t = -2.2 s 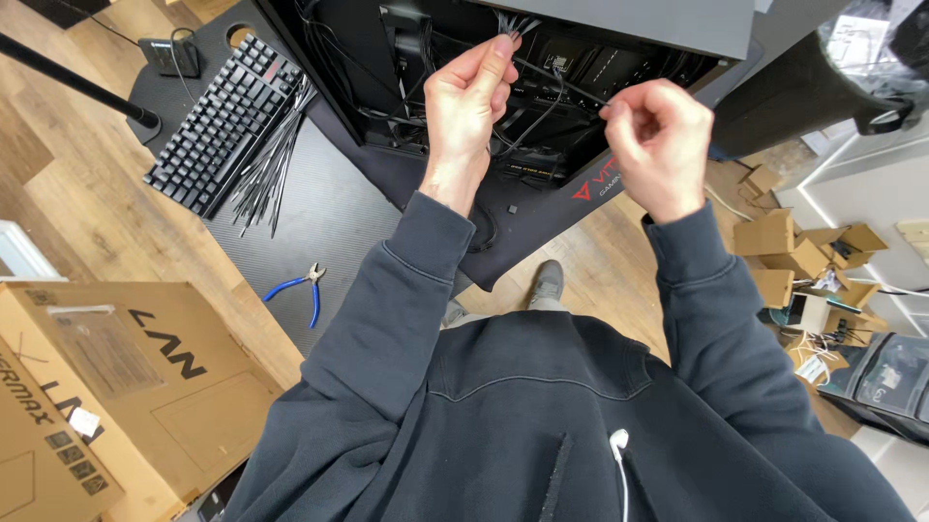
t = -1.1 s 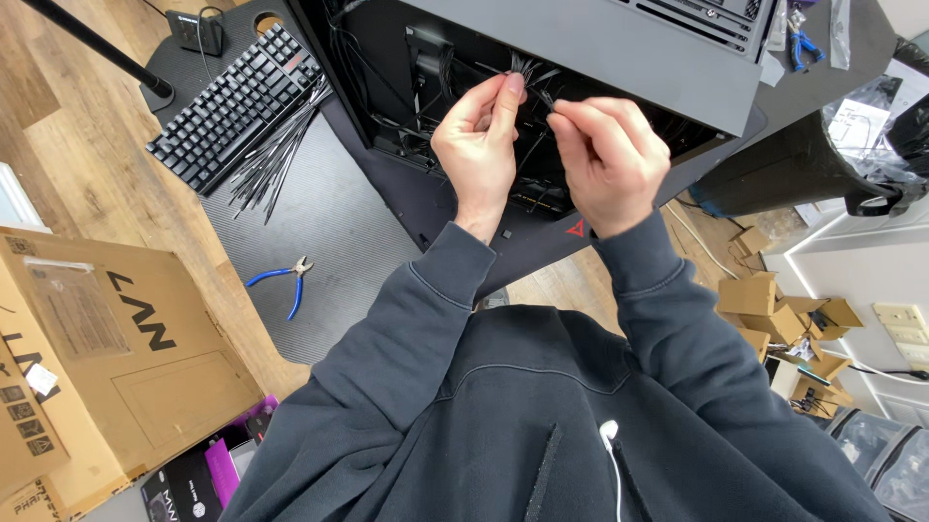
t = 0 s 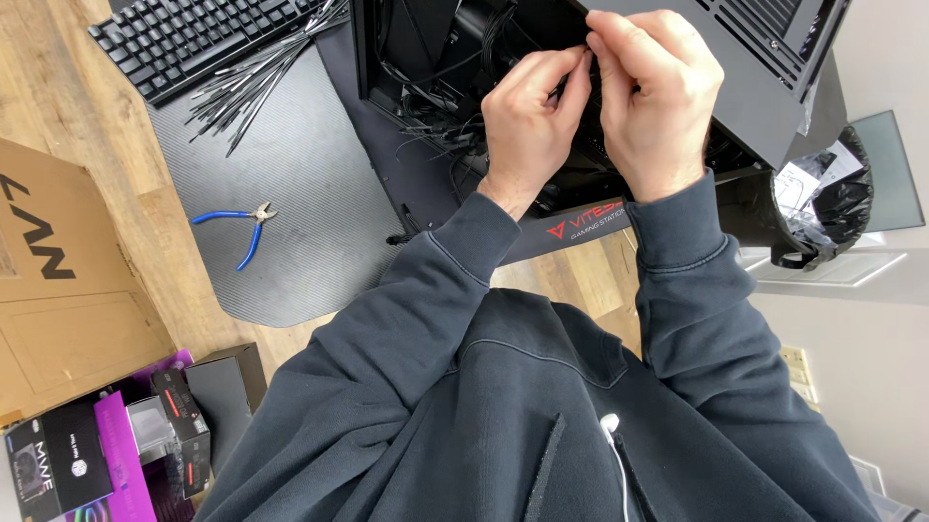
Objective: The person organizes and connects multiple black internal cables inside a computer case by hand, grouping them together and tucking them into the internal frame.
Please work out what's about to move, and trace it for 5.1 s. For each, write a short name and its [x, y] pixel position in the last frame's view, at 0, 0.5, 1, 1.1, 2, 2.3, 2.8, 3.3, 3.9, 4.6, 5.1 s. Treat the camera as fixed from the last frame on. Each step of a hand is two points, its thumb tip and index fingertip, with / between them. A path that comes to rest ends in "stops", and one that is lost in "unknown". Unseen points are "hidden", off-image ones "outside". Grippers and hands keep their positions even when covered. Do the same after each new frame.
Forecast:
right hand: [602, 29]/[591, 20] [601, 33]/[592, 27] [606, 34]/[598, 33] [616, 23]/[608, 21] [598, 24]/[591, 28] [611, 30]/[616, 53] [620, 44]/[616, 51] [620, 59]/[611, 60] [620, 38]/[611, 33] [613, 30]/[607, 34] [615, 48]/[634, 72]

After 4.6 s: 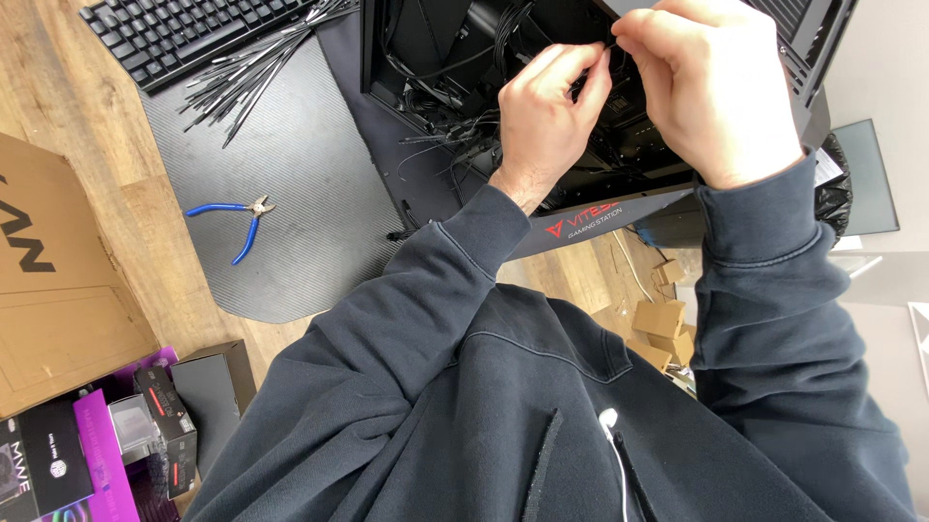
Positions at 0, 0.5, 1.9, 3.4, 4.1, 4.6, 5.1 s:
black zip tie: [610, 43] [610, 49] [626, 22] [627, 27] [612, 37] [627, 28] [650, 65]
bundle of black cables: [579, 87] [577, 86] [584, 79] [583, 82] [572, 85] [587, 77] [595, 70]
left hand: [602, 55]/[606, 60] [601, 56]/[608, 57] [608, 41]/[612, 24] [602, 42]/[611, 26] [593, 49]/[602, 32] [598, 64]/[601, 49] [618, 73]/[604, 34]
right hand: [630, 26]/[623, 30] [629, 44]/[647, 69] [656, 19]/[631, 11] [647, 28]/[631, 10] [618, 42]/[623, 46] outside/[666, 27] [695, 47]/[677, 88]

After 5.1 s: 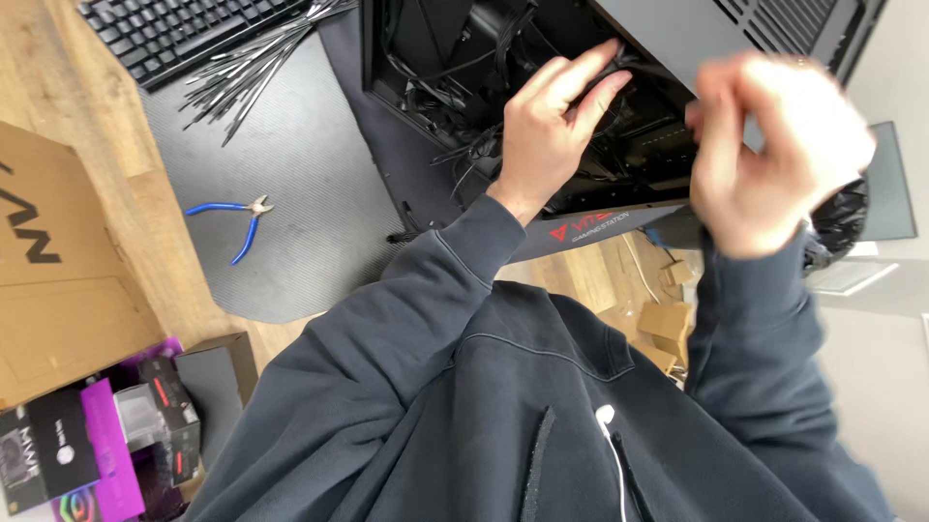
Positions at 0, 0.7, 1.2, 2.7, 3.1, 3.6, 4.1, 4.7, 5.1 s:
black zip tie: [660, 77] [614, 80] [627, 90] [616, 136] stops
bundle of black cables: [602, 78] [604, 67] [596, 73] [538, 102] [512, 129] [503, 133] [497, 142] [496, 152] [504, 152]
left hand: [626, 82]/[613, 41] [597, 75]/[601, 60] [598, 85]/[598, 97] [543, 113]/[530, 167] [523, 155]/[511, 198] [512, 161]/[483, 200] [512, 188]/[488, 215] [507, 201]/[473, 236] [494, 217]/[483, 238]
right hand: [708, 63]/[688, 103] [713, 88]/[632, 92] [643, 98]/[635, 97] [479, 217]/[488, 222] [473, 221]/[475, 243] [567, 232]/[564, 223] [549, 247]/[546, 242] [524, 256]/[520, 260] [484, 211]/[514, 171]

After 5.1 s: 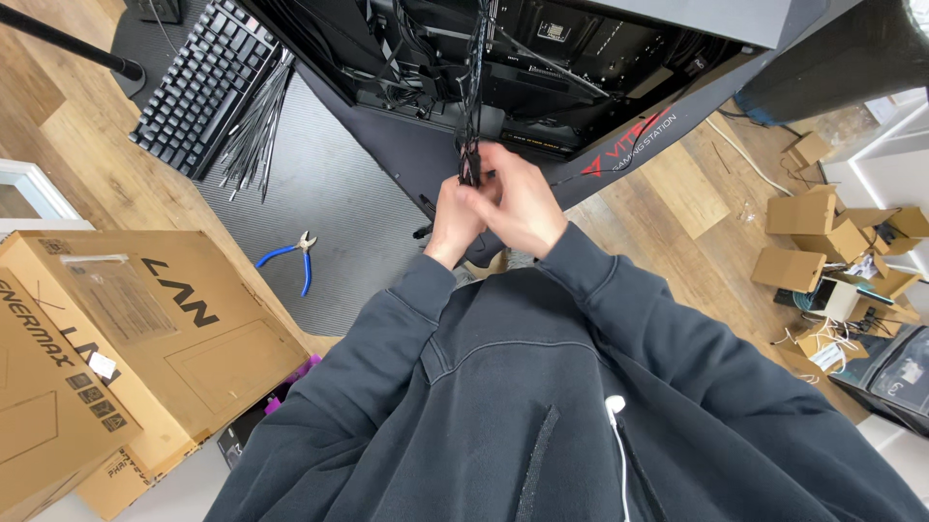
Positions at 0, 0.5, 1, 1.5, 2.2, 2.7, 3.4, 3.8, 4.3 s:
bundle of black cables: [472, 123] [476, 115] [484, 98] [487, 96] [444, 67] [460, 66] [439, 70] [450, 52] [435, 36]
left hand: [496, 188]/[490, 214] [499, 184]/[486, 186] [458, 49]/[465, 53] [454, 39]/[460, 47] [421, 79]/[404, 114] [486, 103]/[472, 100] [424, 49]/[421, 49] [442, 45]/[446, 35] [456, 36]/[456, 22]
right hand: [459, 195]/[481, 141] [469, 161]/[456, 155] [487, 145]/[485, 139] [489, 139]/[492, 134] [431, 104]/[456, 84] [441, 96]/[464, 63] [462, 102]/[438, 19] [459, 114]/[445, 20] [469, 92]/[440, 25]

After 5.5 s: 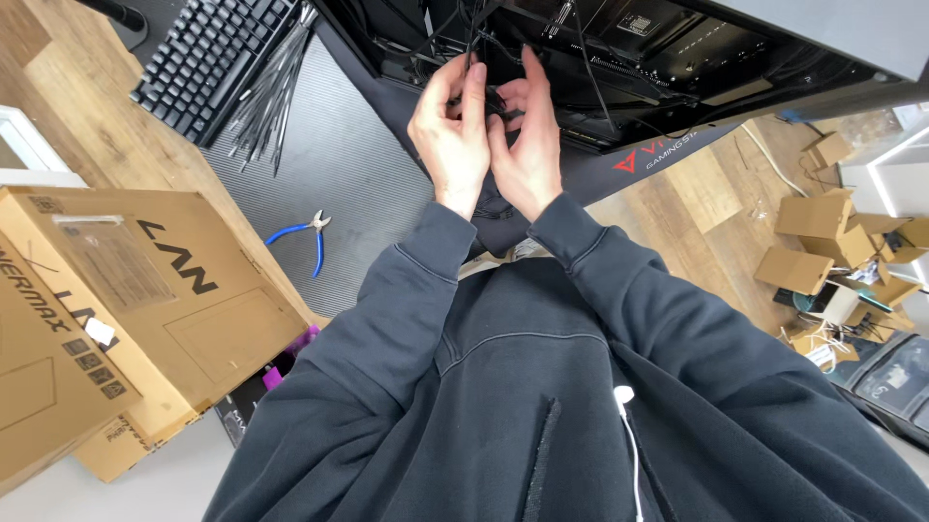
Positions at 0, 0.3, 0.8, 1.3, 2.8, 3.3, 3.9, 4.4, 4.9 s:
bundle of black cables: [493, 99] [490, 86] [500, 79] [505, 59] [491, 61] [509, 48] [484, 57] [491, 58] [492, 119]
left hand: [475, 71]/[473, 62] [515, 75]/[481, 52] [516, 80]/[502, 80] [527, 130]/[504, 74] [477, 87]/[473, 97] [519, 61]/[509, 70] [508, 77]/[498, 91] [520, 61]/[517, 74] [459, 81]/[428, 42]
right hand: [498, 120]/[530, 55] [485, 114]/[501, 82] [520, 85]/[519, 54] [506, 75]/[508, 75] [493, 61]/[513, 84] [500, 83]/[512, 82] [463, 117]/[488, 67] [479, 160]/[499, 101] [559, 196]/[545, 192]

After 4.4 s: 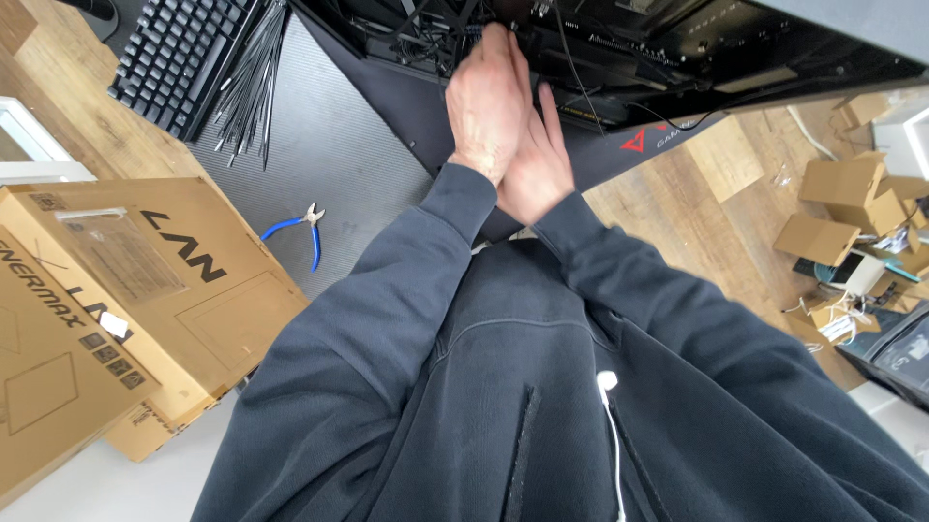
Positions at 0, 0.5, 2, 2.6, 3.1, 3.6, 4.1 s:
bundle of black cables: [479, 35] [482, 106] [472, 95] [486, 106] [486, 100] [489, 117] [487, 120]
left hand: [511, 38]/[509, 53] [443, 65]/[406, 22] [445, 87]/[445, 87] [483, 80]/[479, 80] [490, 109]/[488, 110] [480, 106]/[484, 102] [499, 140]/[507, 120]
right hand: [471, 149]/[490, 83] [558, 186]/[543, 182] [485, 142]/[484, 71] [494, 128]/[496, 71] [482, 129]/[500, 67] [501, 110]/[492, 89] [502, 117]/[494, 104]

